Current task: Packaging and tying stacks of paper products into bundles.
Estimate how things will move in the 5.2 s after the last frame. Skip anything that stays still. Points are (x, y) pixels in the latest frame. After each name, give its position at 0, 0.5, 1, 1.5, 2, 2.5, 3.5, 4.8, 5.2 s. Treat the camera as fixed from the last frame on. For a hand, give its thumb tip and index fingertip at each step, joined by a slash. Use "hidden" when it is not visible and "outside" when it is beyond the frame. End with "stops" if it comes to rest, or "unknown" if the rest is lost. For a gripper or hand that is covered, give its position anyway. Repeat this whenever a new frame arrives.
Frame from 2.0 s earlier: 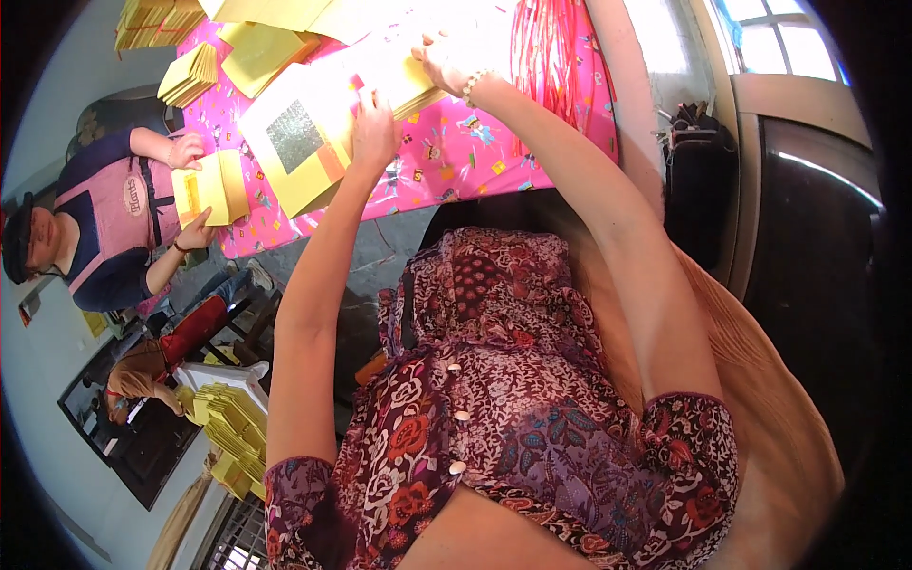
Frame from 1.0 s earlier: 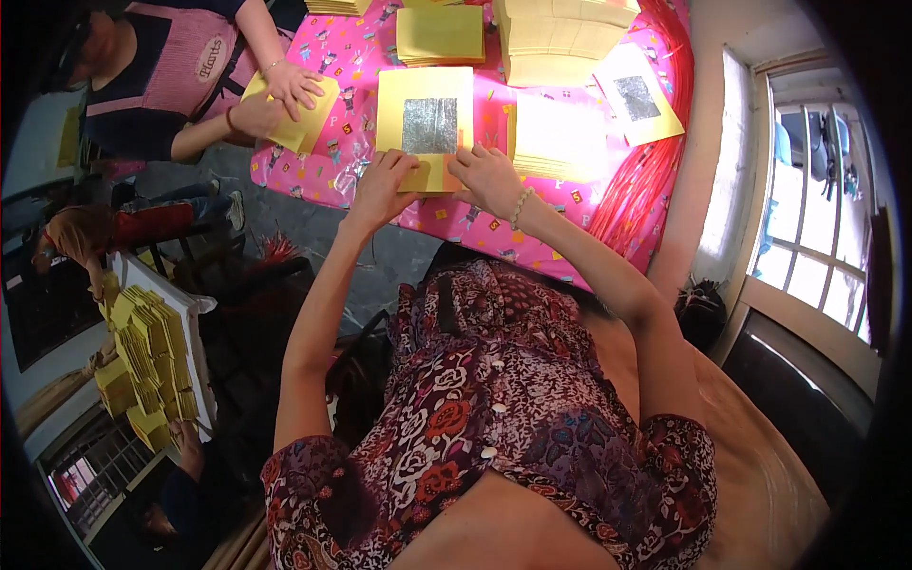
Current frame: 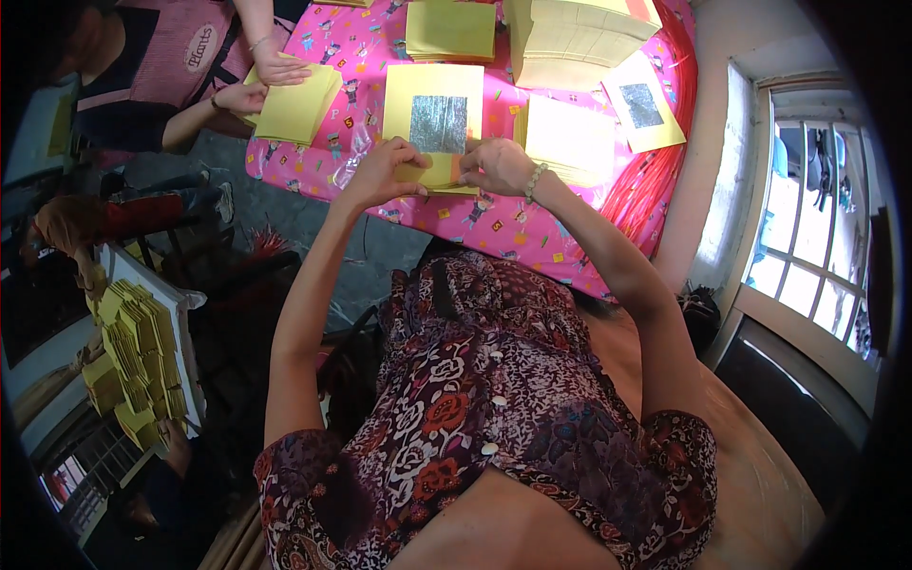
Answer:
yellow joss paper sheet with silver foil: (435, 124) (431, 124) (419, 102) (423, 83) (419, 74) (423, 87) (427, 83) (429, 77) (411, 73)
left hand: (422, 193)/(423, 166) (406, 191)/(410, 161) (378, 126)/(373, 122) (380, 98)/(365, 108) (380, 88)/(366, 99) (382, 101)/(367, 112) (428, 111)/(408, 100) (399, 94)/(384, 91) (372, 87)/(370, 94)
right hand: (464, 182)/(470, 177) (464, 173)/(473, 165) (462, 149)/(481, 133) (462, 96)/(478, 101) (459, 81)/(475, 89) (466, 98)/(483, 100) (450, 113)/(456, 101) (456, 116)/(451, 107) (438, 100)/(434, 92)

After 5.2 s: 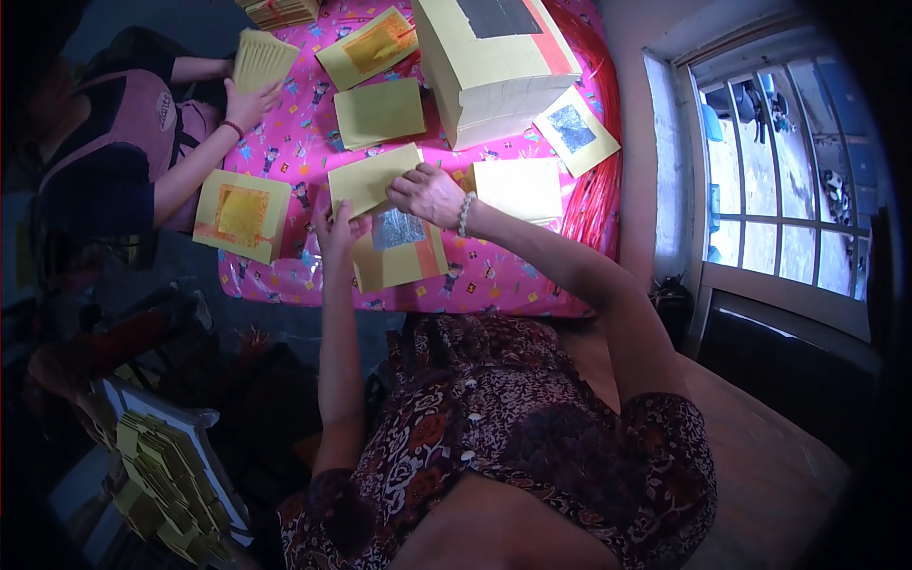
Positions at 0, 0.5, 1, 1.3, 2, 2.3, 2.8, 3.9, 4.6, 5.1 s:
yellow joss paper sheet with silver foil: (375, 180) (486, 203) (517, 194) (511, 197) (511, 202) (507, 197) (521, 199) (513, 193) stops
left hand: (344, 198)/(343, 202) (473, 235)/(462, 217) (511, 217)/(496, 206) (507, 215)/(493, 203) (511, 223)/(504, 205) (522, 233)/(526, 223) (527, 235)/(530, 226) (377, 100)/(381, 89) (378, 99)/(376, 82) (382, 125)/(376, 62)
right hand: (405, 202)/(400, 195) (535, 220)/(540, 192) (565, 207)/(572, 189) (560, 206)/(565, 188) (554, 211)/(562, 194) (547, 210)/(557, 193) (558, 213)/(562, 198) (542, 166)/(548, 154) (540, 158)/(545, 148) (567, 189)/(572, 168)

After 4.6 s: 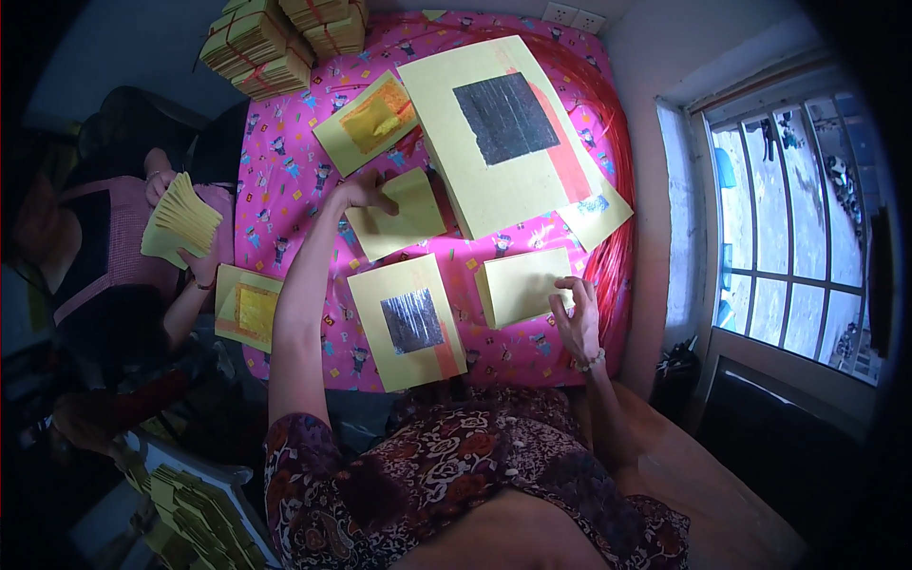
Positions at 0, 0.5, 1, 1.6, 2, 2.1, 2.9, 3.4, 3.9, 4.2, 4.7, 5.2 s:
thick stack of folded yellow paper: (396, 214) (405, 289) (553, 387) (628, 314) (606, 285) (590, 292) (533, 300) stops
left hand: (391, 215)/(387, 188) (406, 339)/(392, 286) (580, 432)/(595, 381) (550, 386)/(530, 373) (547, 323)/(528, 334) (544, 322)/(519, 333) (544, 335)/(512, 335) (543, 349)/(491, 345) (522, 303)/(521, 295) (523, 296)/(525, 287) stops
right hand: (559, 299)/(564, 287) (579, 371)/(587, 350) (593, 427)/(613, 378) (665, 359)/(645, 314) (640, 312)/(616, 277) (624, 315)/(596, 284) (551, 320)/(537, 284) (556, 300)/(541, 278) (568, 292)/(560, 272) (588, 278)/(561, 284) (582, 280)/(560, 286) (584, 296)/(561, 298)

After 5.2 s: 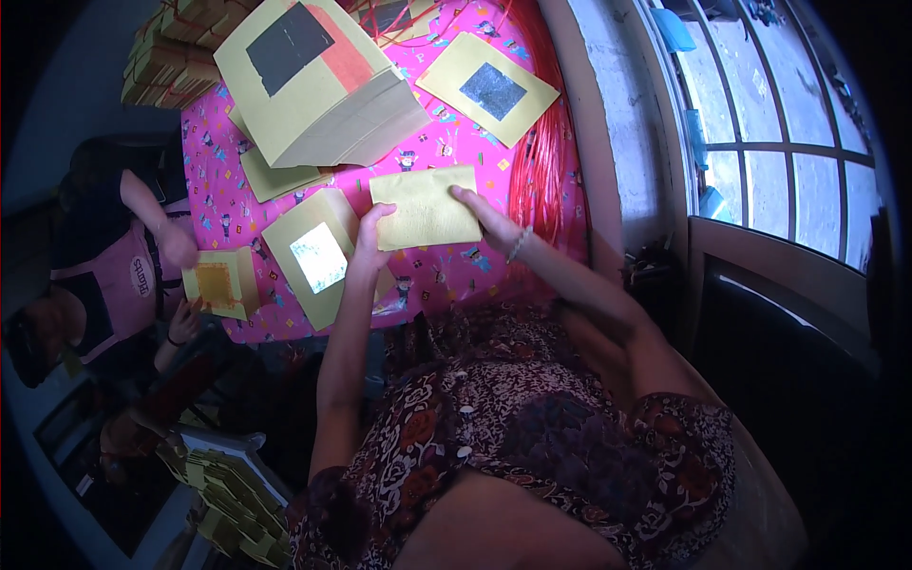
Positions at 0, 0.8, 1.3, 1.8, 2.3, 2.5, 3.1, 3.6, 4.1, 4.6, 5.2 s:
thick stack of folded yellow paper: (425, 208) (434, 222) (432, 228) (432, 227) (432, 223) (437, 223) (433, 233) (437, 231) (434, 244) stops
red plastic tying ribbon: hidden hidden hidden hidden hidden hidden hidden (566, 97) (578, 100) (482, 355) (436, 323)
left hand: (386, 203)/(402, 196) (407, 203)/(391, 186) (389, 216)/(413, 201) (386, 217)/(411, 202) (388, 212)/(413, 197) (389, 216)/(416, 203) (385, 227)/(416, 208) (385, 240)/(401, 225) (410, 295)/(393, 273) (410, 259)/(463, 245) (377, 334)/(393, 326)
right hand: (451, 190)/(441, 200) (428, 201)/(441, 177) (425, 214)/(414, 202) (423, 214)/(419, 199) (424, 207)/(417, 201) (440, 203)/(430, 197) (438, 217)/(432, 202) (562, 108)/(569, 102) (584, 112)/(591, 112) (536, 411)/(538, 397) (459, 317)/(441, 313)

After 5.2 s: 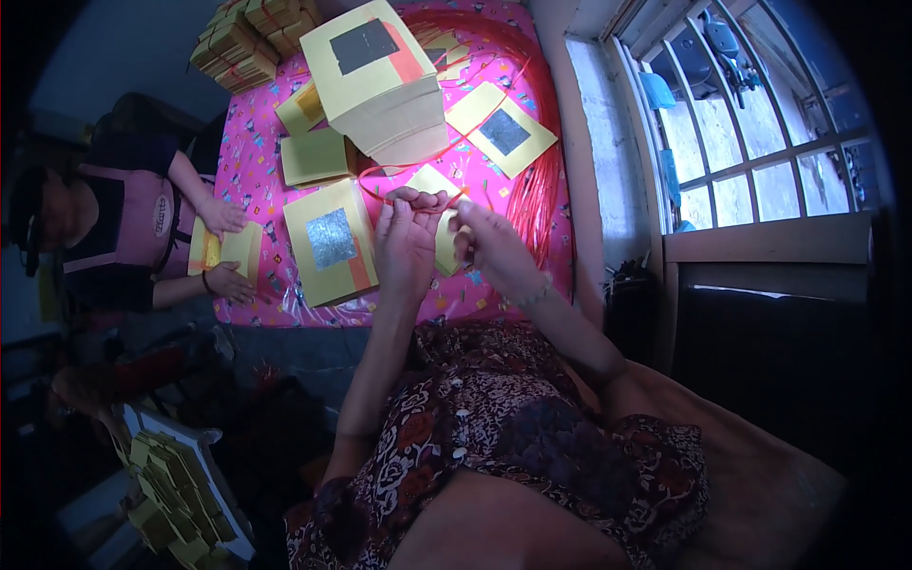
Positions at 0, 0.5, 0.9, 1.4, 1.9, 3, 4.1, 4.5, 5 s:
thick stack of folded yellow paper: (436, 211) (436, 211) (436, 211) (436, 211) (438, 222) (443, 213) (440, 243) stops
red plastic tying ribbon: (443, 208) (429, 208) (428, 208) (429, 215) (436, 219) (443, 210) (438, 205) (450, 197) (427, 217)
left hand: (395, 200)/(410, 194) (374, 235)/(386, 225) (378, 241)/(391, 233) (386, 249)/(394, 246) (397, 245)/(409, 242) (409, 231)/(419, 222) (413, 224)/(418, 225) (438, 212)/(443, 209) (452, 214)/(448, 210)
right hand: (462, 210)/(446, 214) (463, 173)/(471, 184) (458, 172)/(459, 180) (451, 183)/(454, 190) (441, 188)/(444, 194) (435, 172)/(433, 173) (462, 203)/(459, 203) (459, 199)/(462, 196) (444, 209)/(445, 202)

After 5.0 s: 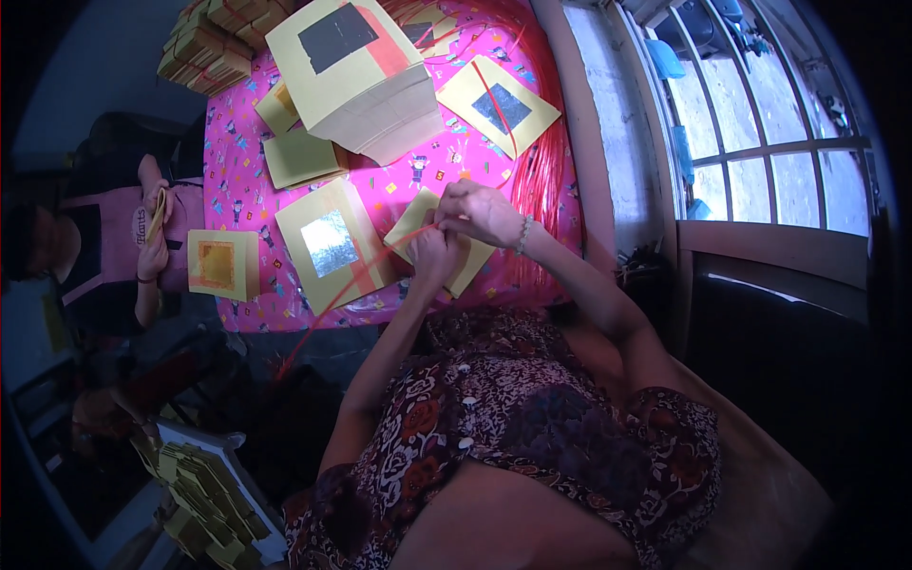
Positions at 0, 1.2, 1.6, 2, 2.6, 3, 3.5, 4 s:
red plastic tying ribbon: (429, 228) (454, 230) (442, 238) (448, 241) (438, 236) (437, 235) (430, 235) (426, 232)
left hand: (456, 221)/(450, 214) (438, 214)/(447, 210) (416, 215)/(421, 205) (412, 210)/(416, 204) (379, 206)/(390, 203) (388, 196)/(397, 197) (401, 193)/(409, 199) (407, 193)/(407, 206)
right hand: (447, 221)/(448, 212) (500, 250)/(494, 246) (484, 286)/(483, 287) (489, 279)/(486, 281) (492, 273)/(486, 279) (497, 275)/(491, 282) (482, 256)/(478, 263) (477, 250)/(472, 260)

